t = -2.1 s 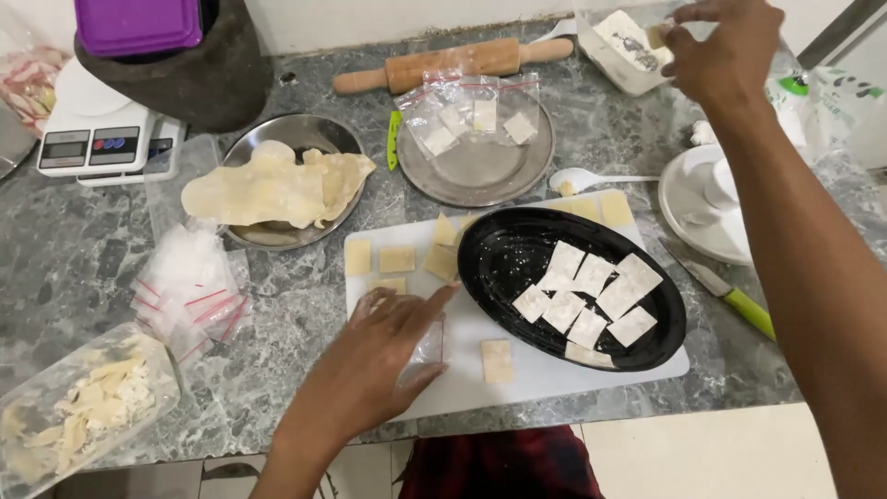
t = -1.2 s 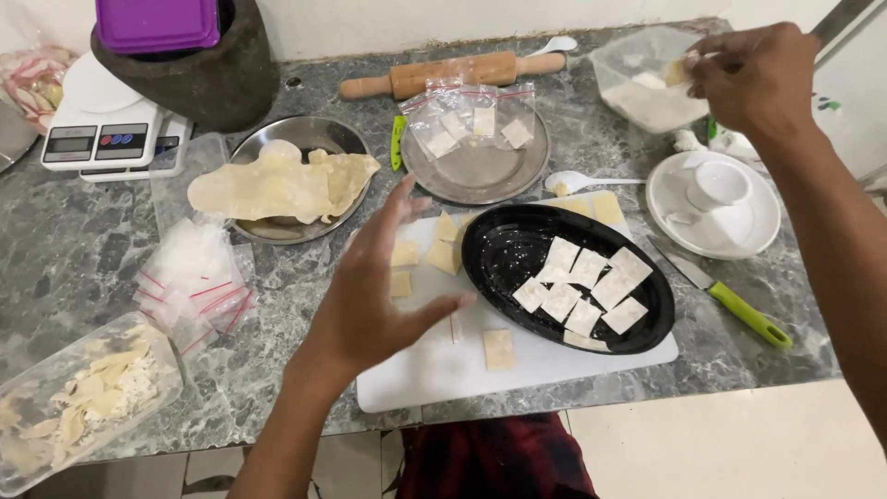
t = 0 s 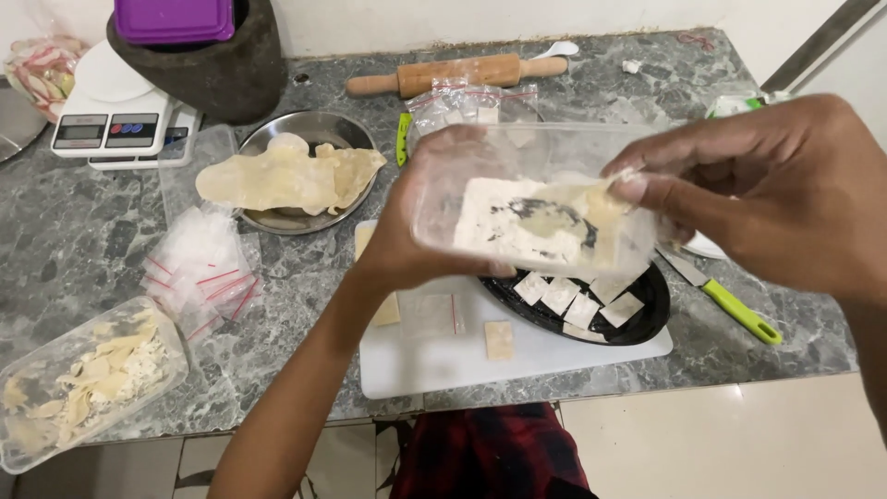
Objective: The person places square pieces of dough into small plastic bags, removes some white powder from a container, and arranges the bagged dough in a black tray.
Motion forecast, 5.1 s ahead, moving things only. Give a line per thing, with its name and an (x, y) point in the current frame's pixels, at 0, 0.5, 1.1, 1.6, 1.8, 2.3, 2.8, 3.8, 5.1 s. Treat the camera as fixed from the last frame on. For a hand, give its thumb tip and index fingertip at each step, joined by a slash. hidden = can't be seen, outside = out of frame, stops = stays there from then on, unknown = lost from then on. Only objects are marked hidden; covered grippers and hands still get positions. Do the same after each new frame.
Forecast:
clear plastic flour container: (534, 198) (502, 237) (494, 235) (499, 241) (497, 240) stops
square piece of dough: (601, 202) (462, 247) (463, 264) (525, 242) (517, 242) (497, 241) (497, 241) (497, 243) hidden
left hand: (500, 268)/(475, 138) (489, 303)/(444, 190) (481, 310)/(441, 201) (490, 309)/(437, 199) (485, 311)/(456, 205) (493, 305)/(438, 185) (496, 300)/(438, 186) (487, 295)/(435, 190) (486, 297)/(429, 188)
right hand: (618, 187)/(613, 181) (497, 236)/(476, 234) (534, 279)/(479, 278) (541, 241)/(533, 239) (504, 255)/(530, 283) (504, 233)/(502, 233) (482, 239)/(495, 241) (500, 243)/(499, 237) (453, 218)/(436, 220)

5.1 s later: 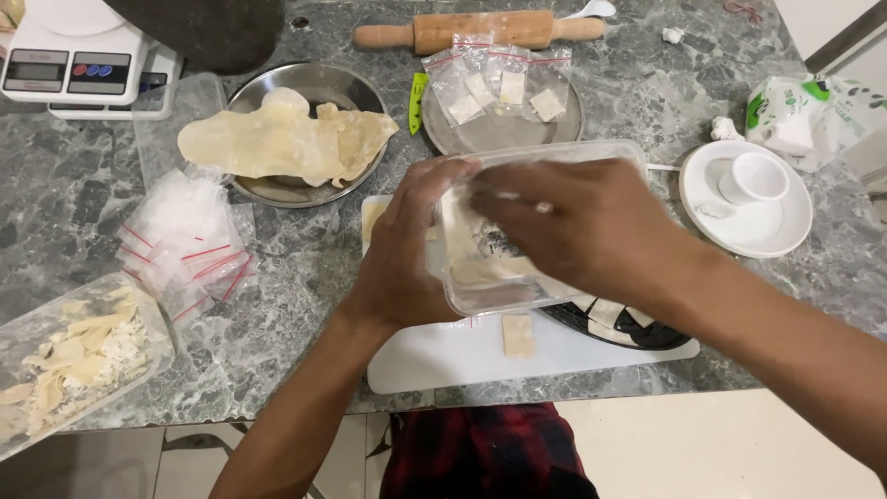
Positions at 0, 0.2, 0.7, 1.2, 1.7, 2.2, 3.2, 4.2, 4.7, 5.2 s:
clear plastic flour container: (534, 231) (536, 226) (533, 225) (528, 220) (532, 223) (524, 222) (536, 222) (639, 57) (652, 84) (688, 59)
square piece of dough: hidden hidden (521, 213) (503, 232) (517, 234) (512, 243) (501, 260) (633, 122) (670, 83) (653, 110)
small clear zip bag: hidden hidden (457, 316) (457, 316) (457, 316) (457, 316) (457, 316) (457, 316) (457, 316) (475, 294)
left hand: (519, 297)/(464, 170) (510, 288)/(470, 170) (521, 294)/(463, 166) (522, 291)/(462, 164) (521, 290)/(469, 173) (513, 282)/(462, 171) (521, 291)/(471, 175) (469, 194)/(350, 91) (459, 244)/(451, 196) (490, 318)/(492, 253)
right hand: (490, 206)/(471, 208) (496, 262)/(466, 264) (534, 208)/(520, 195) (521, 238)/(499, 222) (526, 254)/(528, 225) (494, 228)/(476, 216) (517, 267)/(502, 252) (666, 57)/(669, 52) (679, 75)/(698, 89) (709, 46)/(710, 57)

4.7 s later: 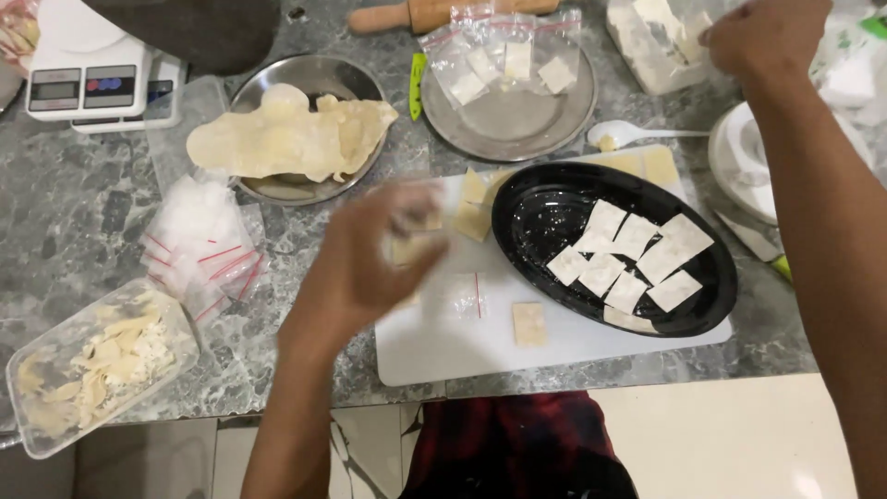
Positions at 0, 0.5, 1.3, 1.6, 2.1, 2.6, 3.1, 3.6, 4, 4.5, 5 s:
clear plastic flour container: (672, 39) (681, 19) stops
square piece of dough: (697, 35) (670, 71) (595, 174) (572, 194) (555, 195) (534, 201) (585, 154) (547, 66) (540, 78) stops
small clear zip bag: (455, 297) (468, 289) (540, 179) (533, 192) (538, 200) (538, 196) (590, 148) (549, 58) (541, 67) stops
floured square piece of dough: (567, 265) (567, 265) (567, 265) (567, 265) (567, 265) (567, 265) (567, 265) (567, 265) (567, 265) (560, 266) (579, 210)
left hand: (447, 240)/(438, 188) (487, 313)/(486, 245) (548, 217)/(512, 112) (544, 228)/(514, 127) (555, 233)/(534, 151) (555, 220)/(532, 144) (545, 209)/(477, 103) (405, 139)/(305, 80) (404, 142)/(318, 87) (423, 143)/(355, 87) (436, 145)/(365, 86)
right hand: (707, 24)/(731, 38) outside/(733, 3) (617, 174)/(606, 172) (594, 189)/(578, 191) (573, 192)/(560, 169) (569, 185)/(553, 184) (616, 142)/(615, 135) (566, 43)/outside (549, 62)/(535, 35) (569, 273)/(558, 251) (576, 219)/(558, 212)

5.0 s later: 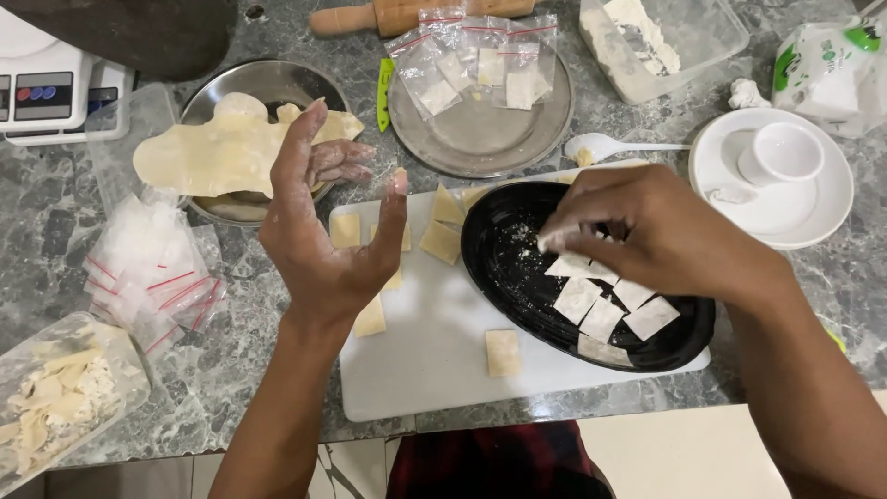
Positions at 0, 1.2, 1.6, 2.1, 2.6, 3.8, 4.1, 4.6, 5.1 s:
floured square piece of dough: (557, 238) (533, 241) (555, 196) (556, 193) (552, 193) (561, 196) (557, 218) (596, 192) (578, 225)
small clear zip bag: hidden hidden hidden hidden hidden (316, 234) (482, 168) (521, 178) (542, 217)
left hand: (399, 174)/(314, 114) (508, 254)/(488, 181) (482, 244)/(482, 225) (333, 198)/(305, 142) (209, 258)/(136, 239) (301, 250)/(265, 189) (443, 187)/(412, 108) (518, 212)/(461, 121) (556, 240)/(544, 188)
right hand: (553, 249)/(535, 242) (539, 272)/(526, 215) (558, 206)/(553, 184) (563, 205)/(557, 182) (560, 206)/(555, 187) (562, 214)/(569, 169) (550, 246)/(539, 211) (570, 195)/(571, 193) (546, 217)/(553, 222)

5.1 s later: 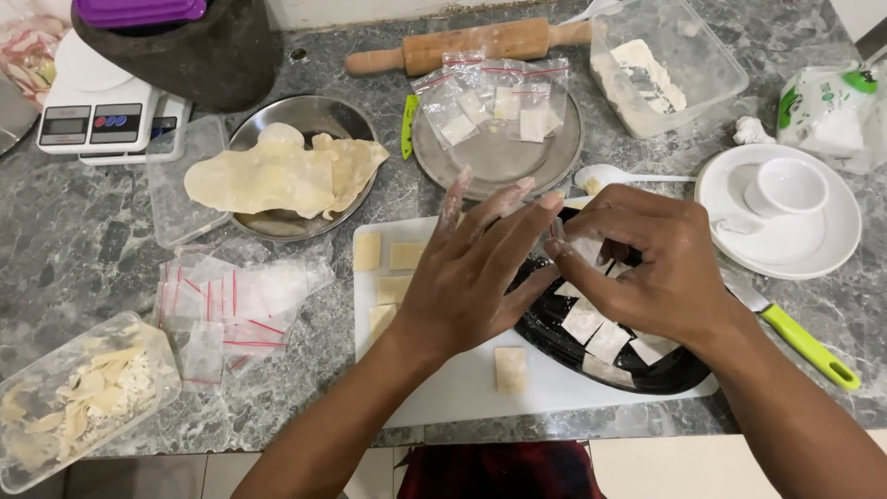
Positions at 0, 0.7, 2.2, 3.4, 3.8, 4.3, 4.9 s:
floured square piece of dough: (582, 247) (581, 232) (554, 232) (566, 132) (460, 130) (451, 114) (449, 114)
small clear zip bag: (549, 238) (534, 236) (541, 235) (571, 128) (455, 115) (447, 102) (444, 97)
left hand: (563, 261)/(550, 211) (562, 265)/(522, 201) (560, 258)/(536, 205) (420, 171)/(296, 118) (387, 160)/(271, 107) (377, 153)/(257, 104) (358, 146)/(271, 105)
right hand: (551, 238)/(558, 243) (587, 218)/(567, 231) (562, 227)/(566, 213) (594, 133)/(605, 107) (467, 88)/(453, 82) (456, 65)/(442, 59) (462, 22)/outside

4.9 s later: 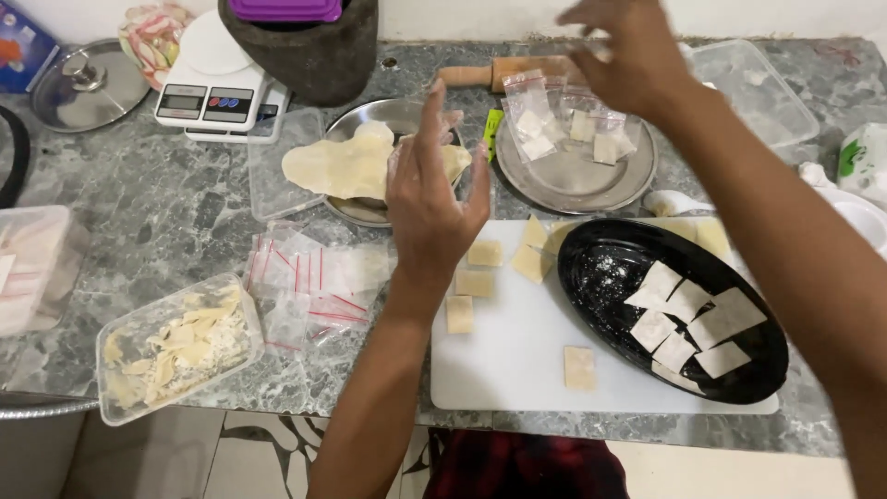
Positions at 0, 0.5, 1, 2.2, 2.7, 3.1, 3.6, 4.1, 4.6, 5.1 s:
small clear zip bag: hidden hidden hidden (368, 268) (360, 235) (634, 189) (649, 191) (659, 223) (633, 226) (610, 206)
left hand: (479, 142)/(436, 95) (511, 184)/(520, 159) (339, 297)/(353, 258) (377, 265)/(373, 264) (351, 220)/(341, 217) (602, 173)/(587, 168) (650, 245)/(622, 169) (660, 262)/(658, 204) (648, 269)/(629, 190) (603, 237)/(573, 167)
right hand: (568, 47)/(557, 23) (737, 130)/(740, 124) (734, 149)/(737, 132) (724, 154)/(722, 144) (726, 151)/(722, 149) (667, 252)/(633, 213) (673, 207)/(678, 208) (651, 226)/(663, 238) (702, 200)/(682, 213) (664, 279)/(646, 263)

